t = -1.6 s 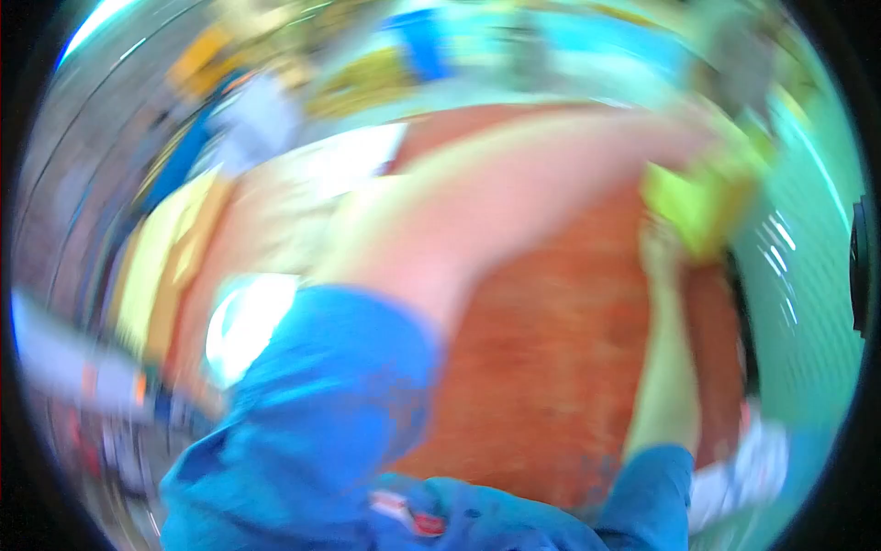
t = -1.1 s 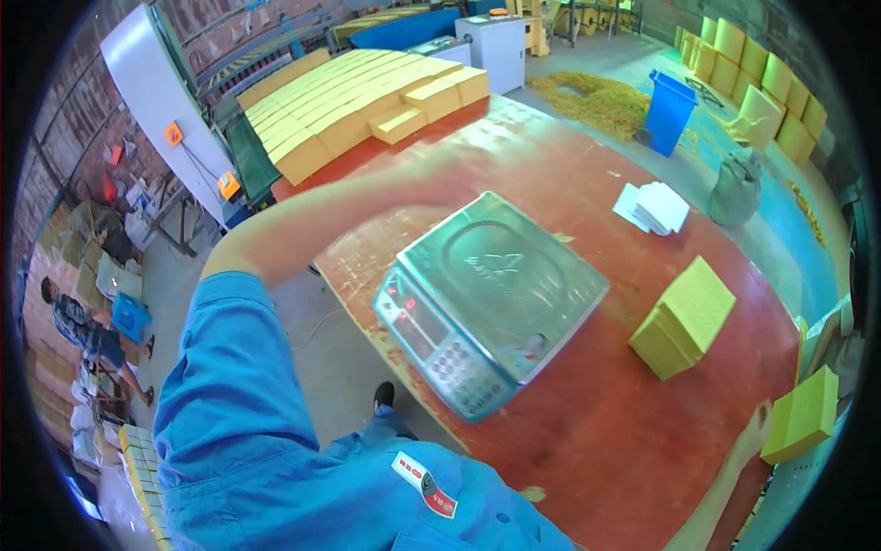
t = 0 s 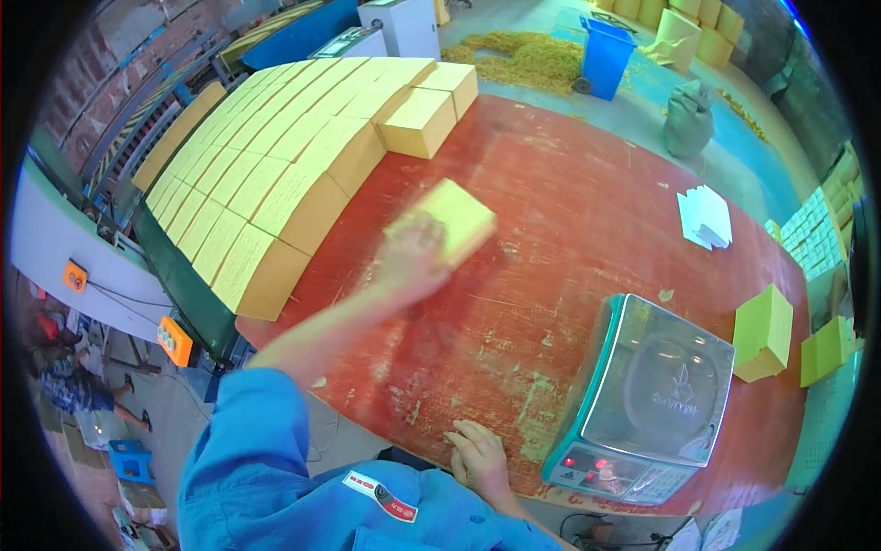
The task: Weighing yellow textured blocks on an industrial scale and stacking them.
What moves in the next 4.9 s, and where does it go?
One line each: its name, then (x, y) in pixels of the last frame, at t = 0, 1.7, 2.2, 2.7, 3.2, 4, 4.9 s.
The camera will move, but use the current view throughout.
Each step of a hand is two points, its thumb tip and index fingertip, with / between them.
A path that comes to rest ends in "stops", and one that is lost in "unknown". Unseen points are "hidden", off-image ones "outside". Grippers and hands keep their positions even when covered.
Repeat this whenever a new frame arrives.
short yellow paper block: (445, 226) (520, 236) stops
yellow textured paper block: (418, 123) (365, 320) (364, 356) (383, 465) (713, 420) (668, 437) (668, 437)
yellow textured paper block: (453, 85) (420, 234) (405, 292) (405, 292) (405, 292) (423, 352) (384, 460)
left hand: (443, 265)/(440, 225) (436, 219)/(433, 183) (379, 391)/(339, 324) (368, 503)/(356, 434) (671, 382)/(698, 389) (394, 379)/(411, 309) (334, 471)/(349, 427)
right hand: (456, 449)/(453, 434) (432, 438)/(437, 417) (391, 464)/(386, 445) (402, 517)/(412, 473) (688, 462)/(746, 420) (592, 503)/(633, 466) (458, 504)/(487, 462)

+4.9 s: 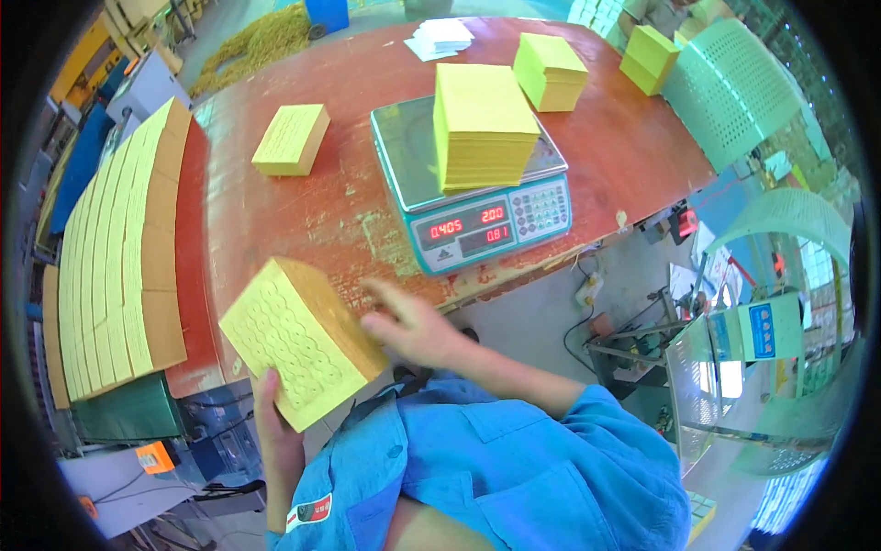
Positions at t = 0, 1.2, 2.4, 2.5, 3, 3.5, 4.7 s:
short yellow paper block: (292, 139) hidden (289, 141) (292, 141) (316, 171) (300, 233) (304, 237)
yellow textured paper block: (303, 340) (491, 69) (490, 107) stops
left hand: (271, 369)/(266, 338) (473, 28)/(456, 44) (290, 158)/(256, 129) (290, 154)/(257, 126) (294, 204)/(285, 162) (312, 269)/(301, 251) (290, 313)/(300, 301)
right hand: (366, 320)/(370, 281) (525, 72)/(507, 88) (590, 310)/(578, 307) (577, 320)/(567, 315) (506, 326)/(495, 319) (432, 319)/(420, 315) (357, 287)/(351, 278)

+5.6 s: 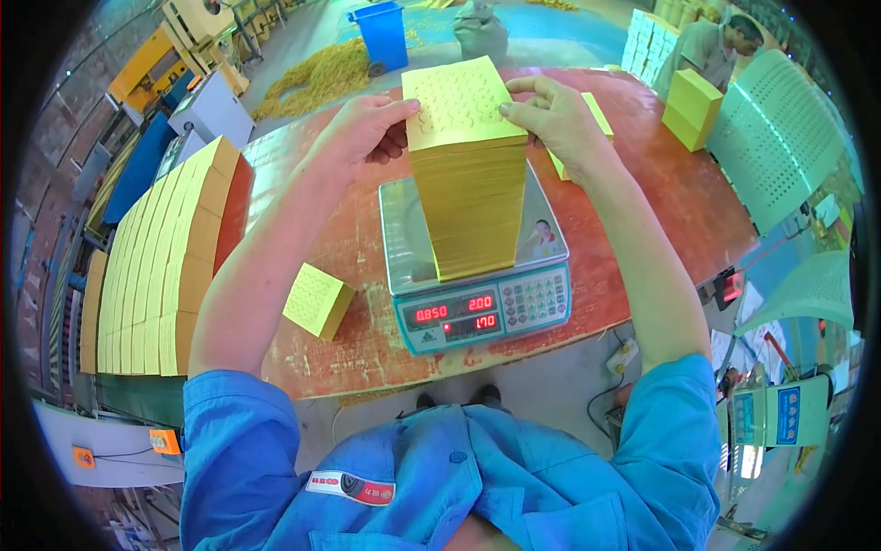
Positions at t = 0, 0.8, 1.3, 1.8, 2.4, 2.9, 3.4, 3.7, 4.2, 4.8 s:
yellow textured paper block: (472, 237) (472, 237) (472, 237) (472, 237) (455, 258) (479, 263) (678, 217) (681, 174) (683, 172) (663, 166)
yellow textured paper block: (467, 165) (467, 165) (467, 165) (467, 165) (443, 183) (456, 188) (657, 171) (660, 153) (665, 170) (654, 185)
left hand: (421, 103)/(410, 124) (254, 273)/(263, 278) (267, 311)/(274, 314) (296, 305)/(281, 295) (400, 129)/(411, 145) (387, 149)/(403, 162) (610, 150)/(609, 158) (609, 152)/(614, 158) (623, 168)/(624, 169) (624, 207)/(614, 190)
right hand: (503, 107)/(505, 92) (627, 211)/(620, 198) (608, 209)/(600, 196) (611, 206)/(601, 195) (495, 178)/(475, 177) (493, 288)/(467, 284) (689, 214)/(666, 214) (696, 179)/(679, 183) (698, 183)/(689, 175) (680, 191)/(672, 169)

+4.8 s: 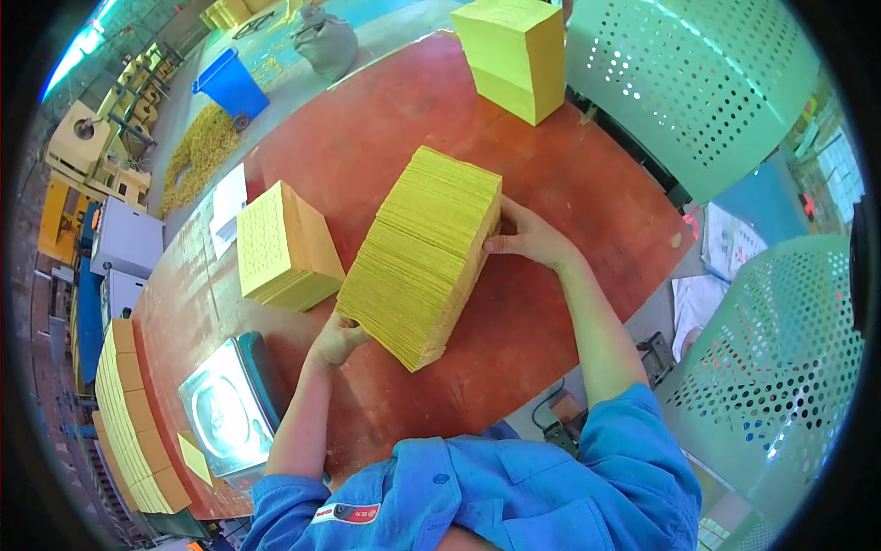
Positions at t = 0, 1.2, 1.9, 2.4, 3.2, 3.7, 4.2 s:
short yellow paper block: (195, 459) (195, 459) (195, 459) (199, 391) (190, 334) (202, 294) (202, 294)
yellow textured paper block: (446, 214) (514, 100) (461, 118) stops
yellow textured paper block: (399, 292) (486, 47) (455, 72) stops
left hand: (382, 322)/(377, 288) (447, 50)/(452, 74) (197, 455)/(189, 458) (193, 397)/(177, 390) (195, 344)/(198, 343) (176, 379)/(163, 369) (189, 540)/(182, 542)
right hand: (484, 249)/(477, 198) (484, 182)/(496, 149) (489, 183)/(484, 163) (258, 469)/(242, 462) (333, 429)/(322, 416) (229, 447)/(217, 438) (231, 504)/(229, 504)

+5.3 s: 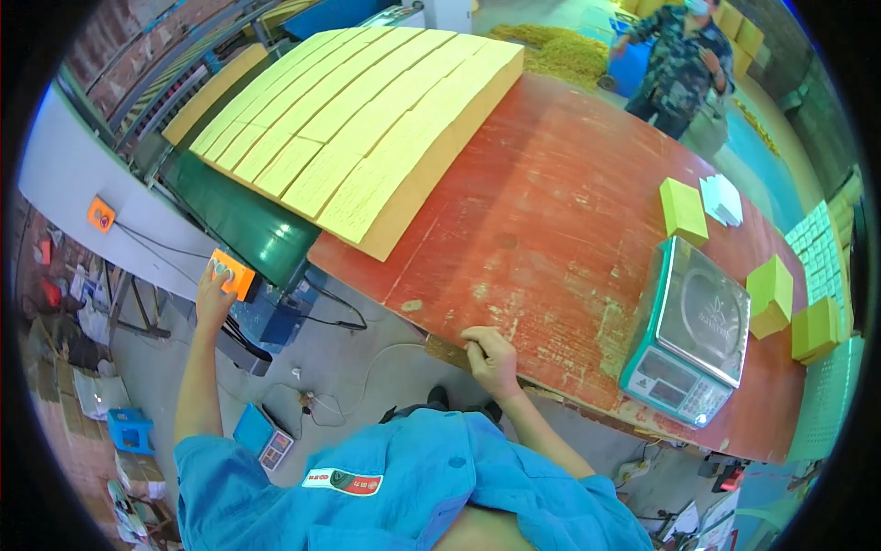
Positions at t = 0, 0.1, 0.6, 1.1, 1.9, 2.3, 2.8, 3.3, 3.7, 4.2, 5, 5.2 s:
yellow textured paper block: (366, 220) (366, 220) (366, 220) (366, 220) (463, 280) (586, 331) (729, 299) (721, 312) stops
yellow textured paper block: hidden hidden hidden (474, 180) (474, 180) (474, 180) (474, 180) (500, 218) (502, 327) (538, 368) (765, 262) (765, 268)
left hand: (230, 295)/(226, 273) (227, 296)/(223, 274) (223, 291)/(221, 273) (225, 289)/(222, 268) (466, 309)/(472, 258) (526, 314)/(560, 309) (628, 248)/(622, 253) (493, 246)/(501, 197) (436, 355)/(429, 328) (522, 392)/(509, 330) (774, 227)/(754, 226) (777, 231)/(755, 231)
right hand: (474, 340)/(468, 335) (472, 342)/(466, 337) (468, 346)/(464, 342) (472, 340)/(466, 334) (470, 364)/(456, 351) (576, 410)/(629, 365) (724, 332)/(743, 293) (702, 368)/(727, 326) (531, 327)/(535, 290) (574, 389)/(590, 348) (781, 279)/(764, 275) (777, 282)/(762, 278)

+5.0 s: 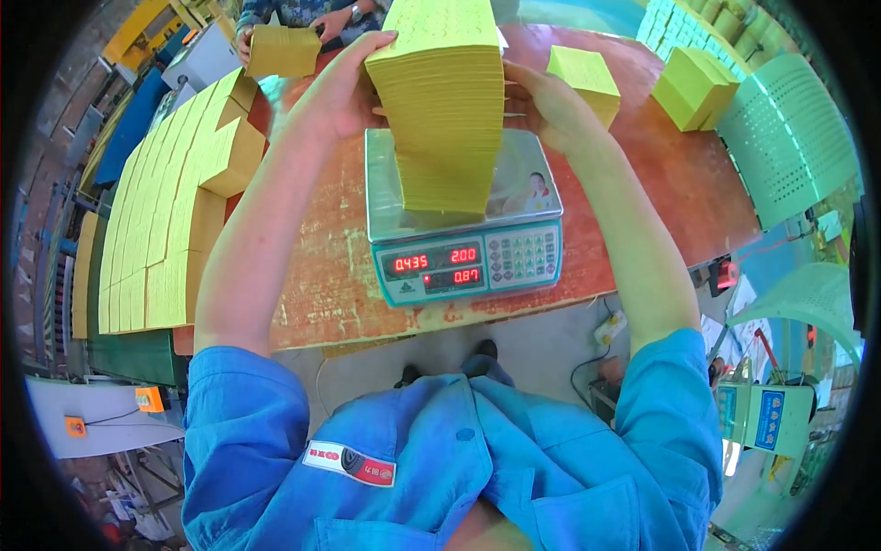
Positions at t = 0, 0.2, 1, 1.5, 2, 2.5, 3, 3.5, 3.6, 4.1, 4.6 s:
left hand: (393, 33)/(411, 49) (402, 31)/(418, 52) (379, 90)/(414, 95) (282, 306)/(267, 295) (292, 332)/(273, 318) (426, 247)/(430, 235) (609, 112)/(605, 103) (236, 188)/(242, 189) (226, 188)/(225, 187) (226, 174)/(224, 172) (224, 162)/(222, 162)
right hand: (501, 63)/(481, 77) (504, 70)/(485, 83) (497, 76)/(466, 83) (605, 188)/(604, 174) (596, 218)/(595, 200) (594, 220)/(592, 202) (590, 219)/(590, 207) (604, 222)/(599, 211) (608, 221)/(603, 210) (616, 218)/(613, 204) (608, 212)/(609, 200)

